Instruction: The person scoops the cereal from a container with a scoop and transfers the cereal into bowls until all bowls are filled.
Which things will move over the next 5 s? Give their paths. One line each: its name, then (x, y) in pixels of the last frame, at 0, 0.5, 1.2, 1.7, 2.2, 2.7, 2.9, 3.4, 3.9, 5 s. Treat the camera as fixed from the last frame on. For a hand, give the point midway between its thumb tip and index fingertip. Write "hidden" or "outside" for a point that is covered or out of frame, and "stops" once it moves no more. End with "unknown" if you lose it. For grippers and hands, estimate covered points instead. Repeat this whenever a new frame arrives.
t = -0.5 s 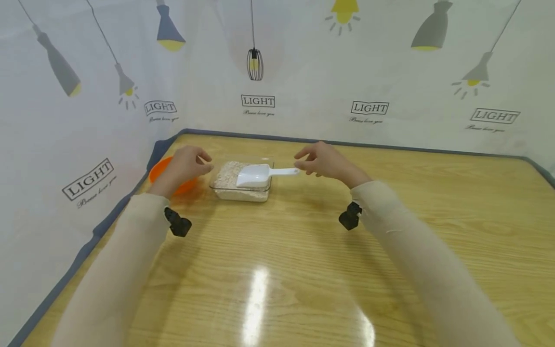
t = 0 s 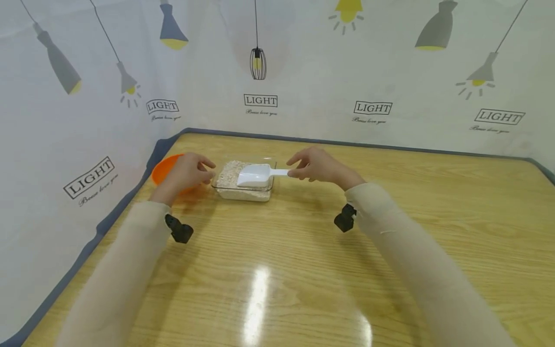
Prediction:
white plastic scoop: (262, 174) (259, 173) (264, 161) (266, 161) (265, 166) (263, 166) (262, 168) (261, 170) stops
right hand: (288, 170) (284, 173) (287, 154) (286, 148) (280, 151) (280, 157) (279, 160) (280, 166) (281, 168) (277, 174)

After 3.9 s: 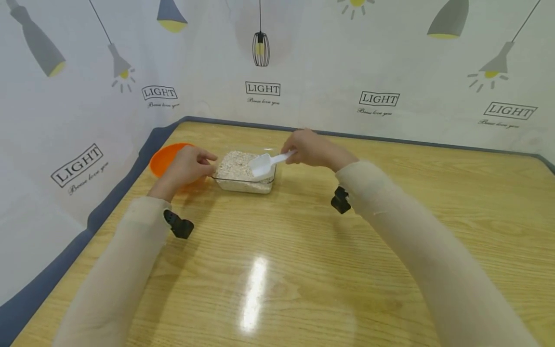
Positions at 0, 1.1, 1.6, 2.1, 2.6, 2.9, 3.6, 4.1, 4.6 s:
white plastic scoop: (265, 163) (261, 166) (262, 165) (263, 165) (265, 161) (266, 158) (262, 149) (250, 143) (228, 138)
left hand: (220, 165) (221, 165) (220, 165) (221, 165) (220, 166) (218, 165) (202, 158) (181, 155) (164, 154)
right hand: (284, 161) (279, 167) (282, 167) (284, 166) (287, 164) (288, 161) (286, 153) (275, 146) (255, 141)

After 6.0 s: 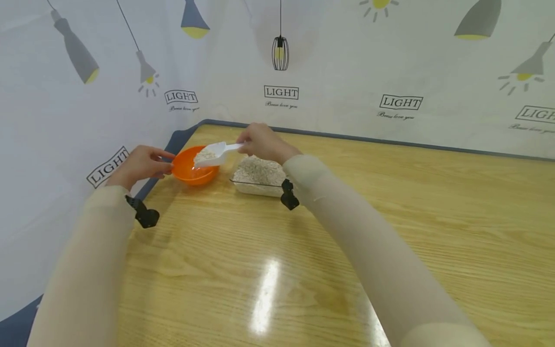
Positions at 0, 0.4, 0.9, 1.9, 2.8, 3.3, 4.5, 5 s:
white plastic scoop: (217, 152) (211, 153) (209, 155) (210, 146) (243, 139) (267, 147) (287, 157) (284, 161)
left hand: (181, 164) (181, 164) (181, 164) (180, 164) (207, 152) (231, 160) (238, 170) (239, 170)
right hand: (240, 150) (232, 149) (227, 150) (229, 142) (264, 133) (284, 141) (297, 146) (297, 153)

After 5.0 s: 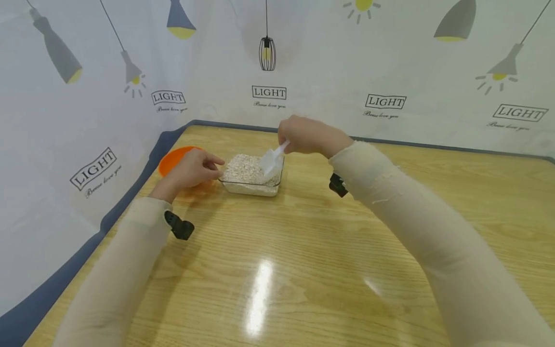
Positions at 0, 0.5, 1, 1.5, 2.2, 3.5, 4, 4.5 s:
left hand: (228, 170) (227, 169) (226, 170) (227, 170) (226, 169) (225, 170) (221, 168) (213, 164)
right hand: (285, 152) (286, 159) (285, 163) (283, 166) (285, 166) (293, 162) (294, 158) (293, 153)

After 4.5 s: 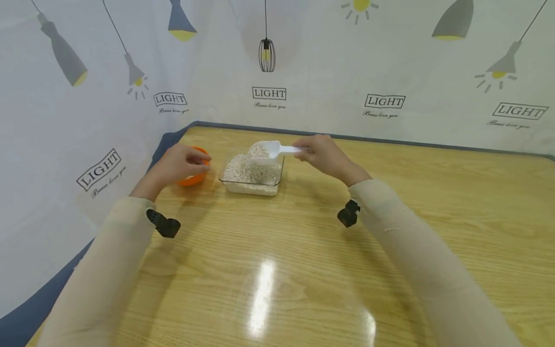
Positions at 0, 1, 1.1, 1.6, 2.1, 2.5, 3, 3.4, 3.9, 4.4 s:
white plastic scoop: (270, 150) (254, 144) (252, 144) (238, 142) (225, 147) (216, 149) (212, 152) (207, 152) (204, 152) (197, 154)
left hand: (214, 164) (196, 161) (194, 160) (181, 158) (173, 159) (169, 161) (172, 165) stops
right hand: (293, 153) (279, 146) (276, 146) (263, 144) (250, 147) (240, 149) (233, 151) (229, 152) (224, 149) (214, 147)

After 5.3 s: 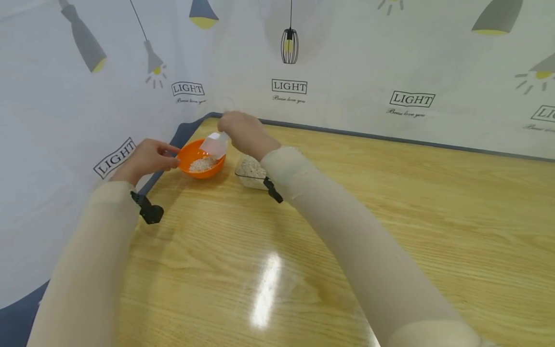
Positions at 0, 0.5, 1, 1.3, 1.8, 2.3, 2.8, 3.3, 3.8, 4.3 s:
white plastic scoop: (218, 144) (219, 135) (229, 130) (240, 132) (260, 135) (279, 145) (289, 156) (287, 160) (284, 163) (281, 163)
left hand: (187, 159) (187, 159) (189, 153) (203, 148) (227, 150) (241, 158) (244, 162) stops
right hand: (232, 137) (236, 131) (248, 127) (259, 127) (278, 130) (295, 139) (302, 149) (303, 157) (302, 163) (297, 161)

